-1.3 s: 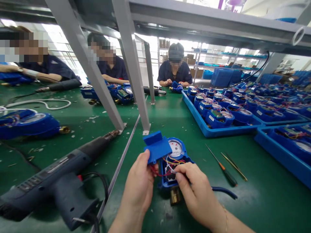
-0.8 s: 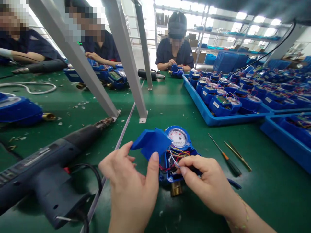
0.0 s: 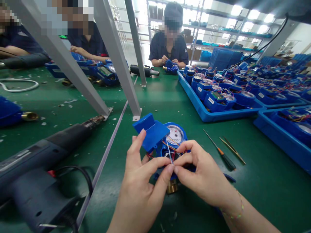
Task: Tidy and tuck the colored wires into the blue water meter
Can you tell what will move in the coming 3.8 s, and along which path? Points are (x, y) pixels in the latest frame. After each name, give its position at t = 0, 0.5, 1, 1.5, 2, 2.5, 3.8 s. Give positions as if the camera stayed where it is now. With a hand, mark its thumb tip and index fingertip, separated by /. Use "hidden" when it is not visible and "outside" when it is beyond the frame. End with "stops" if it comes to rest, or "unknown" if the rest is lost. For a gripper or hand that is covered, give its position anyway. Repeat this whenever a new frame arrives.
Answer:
left hand: (168, 167)/(171, 166) (170, 165)/(170, 165) (167, 168)/(168, 168) (161, 167)/(167, 174) (162, 170)/(166, 174) (166, 169)/(169, 175) (165, 170)/(169, 177)
right hand: (176, 168)/(176, 152) (177, 166)/(176, 156) (180, 167)/(178, 159) (184, 162)/(187, 154) (189, 152)/(198, 146) (192, 158)/(193, 156) (188, 153)/(182, 151)

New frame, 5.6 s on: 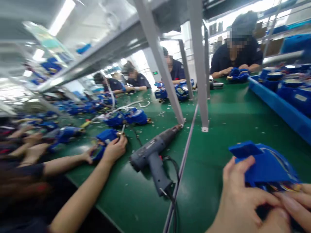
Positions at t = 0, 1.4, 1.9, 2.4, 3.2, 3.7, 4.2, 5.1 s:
blue water meter: (277, 181) (277, 181) (277, 181) (277, 181) (274, 161) stops
blue plastic cover: (260, 165) (249, 159) (242, 149) (238, 145) (248, 153) stops
bunch of colored wires: (279, 190) (278, 184) (273, 175) (267, 172) (277, 171) (278, 170) (275, 173) (276, 178)
left hand: (291, 228)/(288, 220) (274, 195)/(290, 198) (253, 173)/(262, 176) (248, 169)/(253, 169) (260, 179)/(276, 181) (260, 176)/(274, 181) (255, 178)/(264, 178) (265, 185)/(275, 193)
right hand: (278, 198)/(268, 190) (281, 195)/(277, 198) (285, 179)/(277, 186) (290, 190)/(276, 184) (297, 184)/(285, 187) (289, 183)/(281, 180) (290, 183)/(284, 189) (278, 177)/(281, 182)

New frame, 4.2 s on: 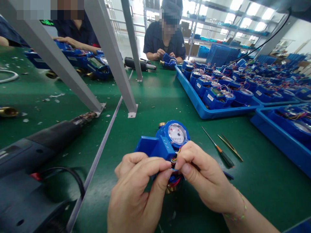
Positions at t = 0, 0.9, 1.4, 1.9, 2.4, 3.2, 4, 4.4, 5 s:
bunch of colored wires: (174, 160) (175, 164) (177, 166) (177, 163) (174, 161) (178, 161) (181, 161) (179, 158) (179, 164)
left hand: (161, 171)/(166, 170) (167, 176)/(172, 182) (165, 181)/(175, 183) (168, 177)/(176, 179) (163, 176)/(170, 178) (170, 174)/(176, 173) (164, 170)/(169, 174) (165, 173)/(171, 178) (164, 172)/(170, 177)
right hand: (182, 167)/(177, 175) (175, 164)/(178, 166) (176, 169)/(177, 172) (183, 165)/(184, 173) (179, 172)/(178, 176) (181, 159)/(182, 169) (181, 178)/(178, 174) (178, 176)/(174, 166) (187, 166)/(181, 162)

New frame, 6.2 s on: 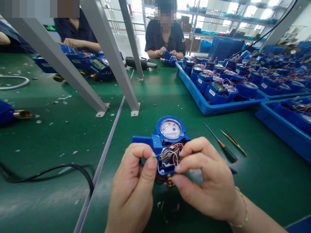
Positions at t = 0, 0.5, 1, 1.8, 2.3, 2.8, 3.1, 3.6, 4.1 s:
blue plastic cover: (148, 143) (156, 142) (150, 143) (155, 144) (154, 144) (154, 144) (148, 144) stops
left hand: (151, 160)/(154, 161) (158, 163)/(161, 165) (153, 162)/(157, 163) (159, 165)/(166, 165) (161, 167)/(168, 170) (163, 169)/(169, 169) (161, 171)/(169, 166) (164, 173)/(172, 169) (168, 174)/(179, 170)
right hand: (180, 172)/(178, 173) (182, 157)/(176, 161) (177, 168)/(172, 171) (181, 171)/(180, 174) (182, 168)/(183, 173) (180, 170)/(180, 174) (176, 173)/(174, 172) (178, 172)/(174, 172) (180, 173)/(181, 177)

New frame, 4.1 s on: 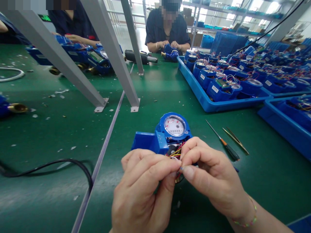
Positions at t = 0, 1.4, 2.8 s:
bunch of colored wires: (176, 154) (177, 161) (179, 155)
left hand: (170, 172)/(182, 170) (170, 169)/(159, 154) (168, 169)/(176, 170)
right hand: (183, 173)/(185, 177) (183, 167)/(183, 171) (187, 159)/(184, 163)

